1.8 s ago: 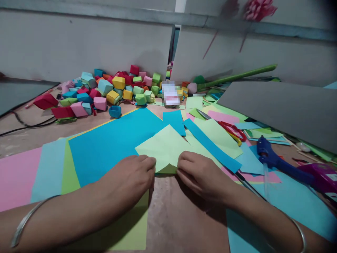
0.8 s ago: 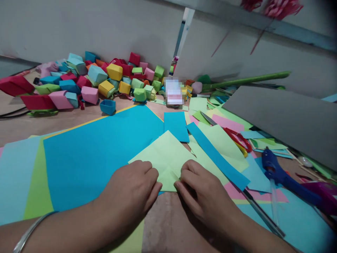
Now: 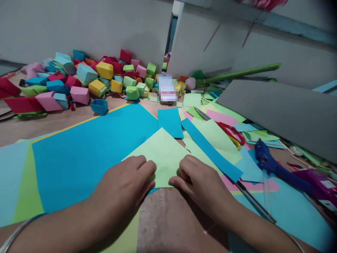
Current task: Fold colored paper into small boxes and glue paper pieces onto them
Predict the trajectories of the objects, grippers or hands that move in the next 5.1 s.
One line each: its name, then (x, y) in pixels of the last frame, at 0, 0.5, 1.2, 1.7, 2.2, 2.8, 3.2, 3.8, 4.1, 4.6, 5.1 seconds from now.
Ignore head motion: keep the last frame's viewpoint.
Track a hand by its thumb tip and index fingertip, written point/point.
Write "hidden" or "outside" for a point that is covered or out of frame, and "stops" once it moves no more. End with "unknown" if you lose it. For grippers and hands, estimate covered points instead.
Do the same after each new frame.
light green folding paper: (161, 157) (161, 155) (159, 158) (160, 154) (165, 160) (166, 158) (166, 156) (165, 153) (165, 154) (165, 153) (168, 153)
left hand: (153, 179)/(149, 183) (155, 195)/(159, 192) (149, 218)/(136, 218) (162, 214)/(165, 186) (154, 197)/(150, 164) (160, 228)/(161, 194) (160, 221)/(161, 205) (163, 210)/(166, 191) (163, 203)/(163, 195) (162, 203)/(162, 195) (169, 207)/(177, 186)
right hand: (173, 177)/(187, 181) (179, 180)/(191, 183) (184, 182)/(201, 182) (182, 176)/(196, 178) (191, 169)/(181, 171) (173, 177)/(185, 179) (176, 163)/(181, 170) (174, 162)/(180, 171) (175, 161)/(180, 168) (177, 171)/(192, 168) (192, 170)/(206, 172)

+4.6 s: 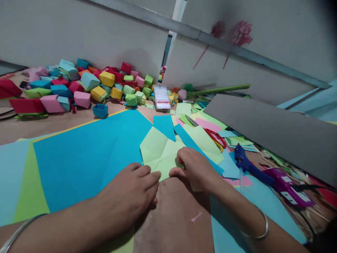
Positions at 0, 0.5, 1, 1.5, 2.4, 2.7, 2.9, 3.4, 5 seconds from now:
light green folding paper: (160, 153) (163, 154) (164, 154) (166, 157) (167, 172) (165, 176) (165, 176) (161, 172) (164, 169)
left hand: (157, 196)/(157, 190) (163, 198)/(170, 182) unknown
right hand: (170, 170)/(182, 166) (183, 169)/(194, 169) (178, 171)/(192, 173) (196, 155)/(182, 145) (178, 194)/(178, 199) (184, 193)/(179, 205) (186, 193)/(185, 201) (173, 178)/(180, 181) (172, 187)/(180, 177)

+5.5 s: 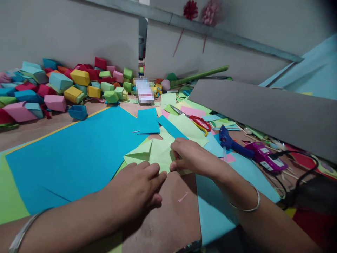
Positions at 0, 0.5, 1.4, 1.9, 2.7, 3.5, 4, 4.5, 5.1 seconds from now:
light green folding paper: (152, 155) (151, 159) (142, 155) (145, 158) (143, 156) (143, 156) (143, 155) (144, 154) (145, 153)
left hand: (157, 198)/(162, 181) (138, 213)/(153, 198) (138, 185)/(145, 182) unknown
right hand: (172, 167)/(179, 161) (171, 168)/(181, 163) (169, 156)/(164, 163) (161, 169)/(163, 175) (155, 161)/(158, 162) (154, 162)/(160, 162) (154, 161)/(159, 161) (156, 166)/(165, 163) (168, 159)/(163, 165)

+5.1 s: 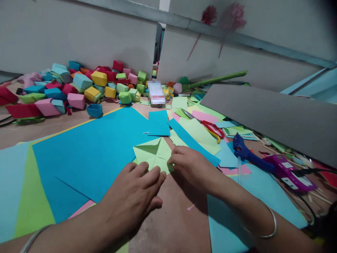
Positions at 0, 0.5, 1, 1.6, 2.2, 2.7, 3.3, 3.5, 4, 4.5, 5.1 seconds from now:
light green folding paper: (154, 155) (155, 155) (157, 154) (148, 154) (152, 157) (156, 150) (146, 156) (147, 158) (152, 153) (152, 155) (156, 166)
left hand: (162, 198)/(164, 178) (148, 197)/(155, 185) (150, 179)/(150, 185) (137, 167)/(138, 173) (135, 155)/(137, 161) (129, 138)/(134, 147) (146, 156)/(150, 154) (145, 156)/(150, 157) (149, 162)/(151, 151) (150, 161)/(150, 153) (148, 164)/(149, 155)
right hand: (177, 163)/(171, 169) (176, 164)/(173, 172) (175, 171)/(172, 175) (163, 167)/(159, 167) (164, 162)/(159, 154) (169, 169)/(161, 165) (163, 164)/(167, 164) (162, 166)/(160, 169) (164, 158)/(168, 165) (165, 155)/(174, 151) (165, 163)/(160, 159)

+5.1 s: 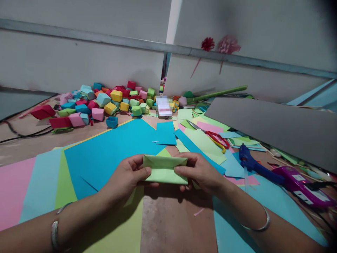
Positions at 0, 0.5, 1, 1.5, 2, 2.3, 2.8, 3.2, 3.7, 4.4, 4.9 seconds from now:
light green folding paper: (165, 170) (163, 168) (159, 145) (147, 123) (152, 135) (159, 136) (155, 135) (154, 136) (157, 137) (150, 138) (160, 128)
left hand: (159, 168)/(159, 161) (149, 163)/(149, 163) (157, 144)/(165, 140) (151, 128)/(158, 123) (157, 143)/(162, 148) (157, 140)/(168, 150) (155, 139)/(163, 150) (154, 137)/(152, 145) (153, 138)/(151, 148) (153, 139)/(153, 144) (149, 132)/(149, 138)
right hand: (173, 169)/(168, 165) (181, 174)/(171, 170) (175, 165)/(164, 152) (181, 112)/(163, 112) (164, 129)/(165, 132) (171, 134)/(176, 139) (157, 127)/(165, 131) (156, 128)/(169, 130) (161, 126)/(158, 115) (156, 131)/(159, 140) (174, 111)/(175, 118)

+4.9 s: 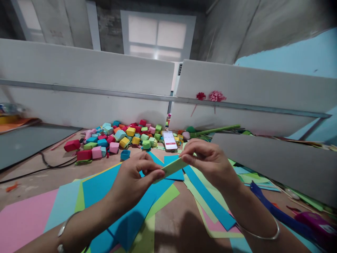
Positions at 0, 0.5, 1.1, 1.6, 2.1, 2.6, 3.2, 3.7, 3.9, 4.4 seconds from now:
light green folding paper: (173, 167) (168, 172) (160, 161) (159, 176) (157, 175) (161, 181) (174, 185) stops
black and silver pen-like tool: hidden hidden hidden hidden hidden (254, 239) (240, 196) (212, 195) (213, 196) (204, 195)
left hand: (164, 170)/(163, 175) (162, 177)/(162, 179) (158, 161)/(158, 170) (160, 164)/(160, 162) (158, 163)/(157, 166) (158, 174)/(160, 172) (169, 182)/(168, 186) (169, 184)/(169, 187) (168, 186)/(169, 188) (167, 188)/(170, 189)
right hand: (182, 155)/(183, 161) (171, 163)/(174, 169) (168, 158)/(165, 155) (158, 166)/(161, 171) (163, 166)/(163, 161) (240, 212)/(240, 215) (277, 208)/(250, 192) (252, 209)/(225, 191) (259, 212)/(228, 193) (240, 214)/(220, 191)

